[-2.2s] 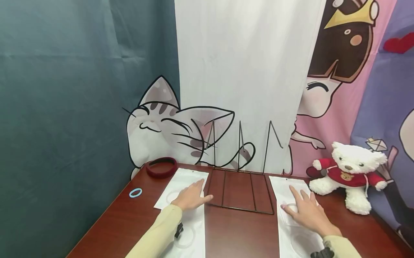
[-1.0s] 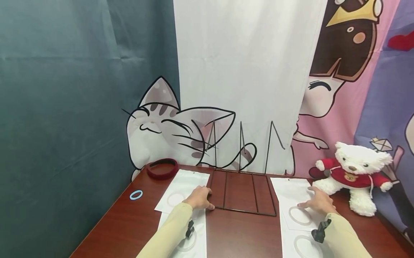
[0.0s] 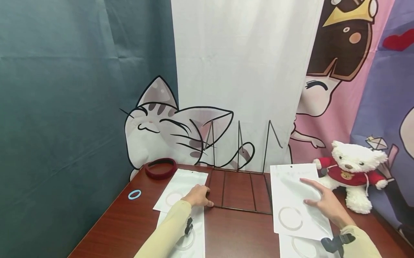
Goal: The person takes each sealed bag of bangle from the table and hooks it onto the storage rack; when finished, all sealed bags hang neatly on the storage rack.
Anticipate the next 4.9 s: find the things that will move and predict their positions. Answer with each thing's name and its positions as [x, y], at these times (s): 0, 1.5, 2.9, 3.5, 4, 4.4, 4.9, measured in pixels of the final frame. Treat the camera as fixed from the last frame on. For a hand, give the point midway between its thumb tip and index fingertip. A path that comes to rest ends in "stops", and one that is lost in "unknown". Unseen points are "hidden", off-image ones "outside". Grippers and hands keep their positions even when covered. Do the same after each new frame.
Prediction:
white sealed bag with bangle: [298, 201] [289, 185] [272, 149] [268, 148] [271, 142] stops
right hand: [302, 190] [297, 178] [280, 153] [280, 153] [290, 168] [308, 191] [318, 205]

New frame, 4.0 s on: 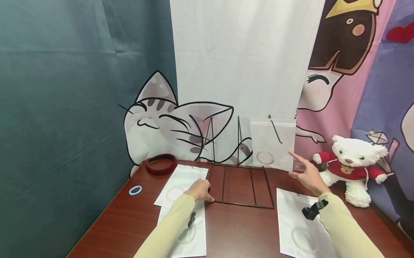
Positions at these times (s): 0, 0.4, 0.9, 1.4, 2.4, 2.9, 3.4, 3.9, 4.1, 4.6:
white sealed bag with bangle: [300, 224] [300, 224] [300, 224] [306, 224] [303, 218] [291, 194] [284, 181] [279, 171] [278, 164] [270, 150]
right hand: [291, 163] [308, 186] [318, 199] [316, 199] [308, 185] [302, 168] [297, 152] [293, 145] [290, 139] [286, 136]

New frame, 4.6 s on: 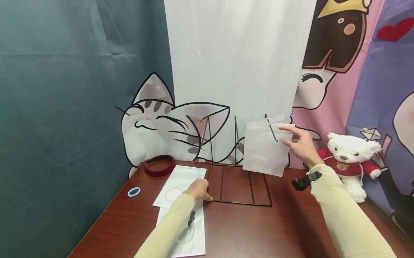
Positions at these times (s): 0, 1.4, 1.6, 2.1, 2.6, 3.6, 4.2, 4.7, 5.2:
white sealed bag with bangle: [179, 186] [179, 186] [179, 186] [183, 186] [184, 188] [185, 182] [202, 184] [220, 182] [230, 177]
left hand: [209, 198] [178, 179] [173, 180] [172, 182] [176, 182] [177, 176] [193, 175] [211, 175] [219, 171]
right hand: [281, 135] [273, 194] [267, 196] [266, 198] stops

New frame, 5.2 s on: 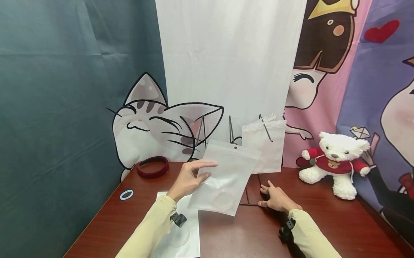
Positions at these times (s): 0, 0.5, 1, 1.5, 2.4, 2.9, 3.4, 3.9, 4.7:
white sealed bag with bangle: [224, 178] [225, 176] [225, 175] [224, 170] [226, 162] [227, 159] [227, 155] [227, 151] [228, 150]
left hand: [213, 171] [215, 169] [215, 168] [214, 164] [217, 156] [218, 153] [217, 149] [217, 153] [165, 193]

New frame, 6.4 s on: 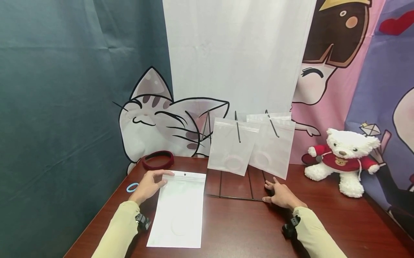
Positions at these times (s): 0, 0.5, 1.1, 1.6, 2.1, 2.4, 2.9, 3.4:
white sealed bag with bangle: [179, 208] [181, 196] [193, 180] [194, 177] [193, 172] [195, 168] [199, 157] [203, 151]
left hand: [169, 179] [171, 167] [180, 153] [184, 143] [184, 141] [185, 139] [189, 134] [192, 129]

